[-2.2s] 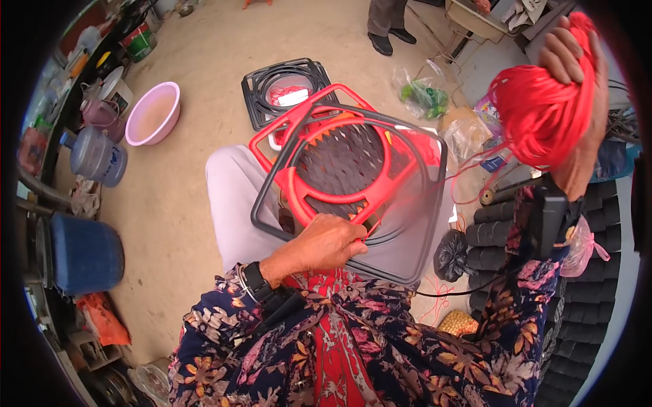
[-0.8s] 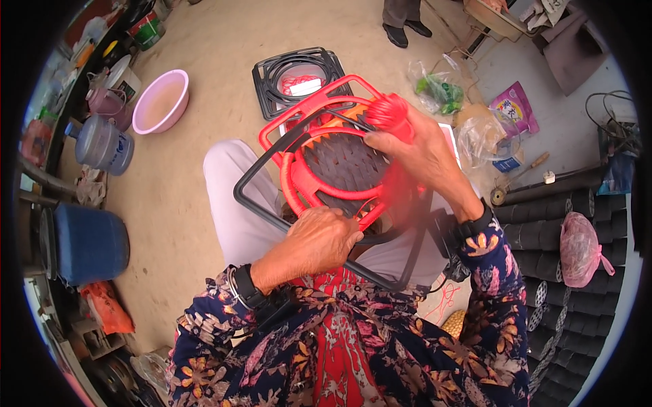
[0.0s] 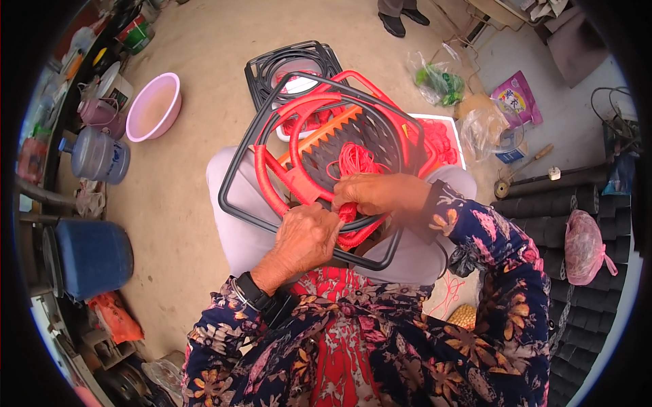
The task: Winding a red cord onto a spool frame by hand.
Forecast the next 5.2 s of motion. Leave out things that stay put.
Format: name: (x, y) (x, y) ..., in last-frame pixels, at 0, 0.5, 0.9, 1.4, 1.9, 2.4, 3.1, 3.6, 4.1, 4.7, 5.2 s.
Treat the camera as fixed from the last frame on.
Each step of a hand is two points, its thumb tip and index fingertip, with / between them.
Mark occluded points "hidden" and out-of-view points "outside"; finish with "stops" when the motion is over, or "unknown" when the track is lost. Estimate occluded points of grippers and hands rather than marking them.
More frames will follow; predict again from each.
bundle of red cord: (356, 175) (352, 178) (357, 181) (357, 181) (367, 202) (382, 197) (539, 328) (534, 325) (609, 138) (370, 128) (375, 164)
black square spool frame with ring: (324, 169) (320, 159) (323, 158) (332, 162) (333, 165) (333, 162) (342, 156) (349, 158) (345, 160) (333, 171) (341, 173)
left hand: (339, 226)/(328, 228) (339, 216)/(328, 218) (343, 216)/(332, 220) (350, 202)/(340, 209) (352, 207)/(343, 210) (353, 203)/(344, 205) (362, 190)/(358, 192) (364, 215)/(370, 206) (373, 216)/(366, 207) (361, 214)/(346, 223) (360, 217)/(344, 225)
right hand: (357, 208)/(335, 212) (350, 198)/(334, 196) (346, 236)/(362, 242) (380, 225)/(397, 221) (371, 210)/(380, 200) (376, 215)/(389, 195) (584, 305)/(576, 303) (577, 293)/(570, 286) unknown

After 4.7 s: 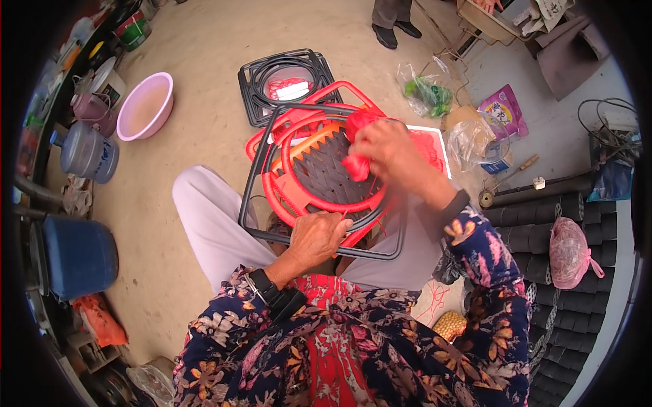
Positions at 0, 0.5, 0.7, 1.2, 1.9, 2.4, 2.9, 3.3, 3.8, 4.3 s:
bundle of red cord: (362, 140) (364, 174) (363, 174) (362, 191) (357, 181) (361, 181) (376, 206) (406, 217) (504, 329) (511, 319)
black square spool frame with ring: (324, 180) (332, 182) (333, 182) (329, 178) (326, 170) (333, 172) (330, 172) (329, 171) (327, 160) (332, 161)
left hand: (350, 222)/(335, 230) (349, 224)/(333, 231) (349, 221)/(333, 228) (350, 221)/(335, 225) (357, 213)/(342, 219) (360, 209)/(346, 215) (353, 209)/(338, 216) (351, 204)/(336, 213) (343, 183)/(336, 188) (350, 203)/(353, 194)
right hand: (373, 164)/(358, 155) (361, 210)/(346, 208) (361, 211)/(350, 210) (368, 247)/(396, 244) (370, 225)/(385, 221) (381, 226)/(396, 218) (404, 239)/(416, 220) (436, 192)/(431, 186) (554, 318)/(550, 285) (565, 297)/(561, 265)

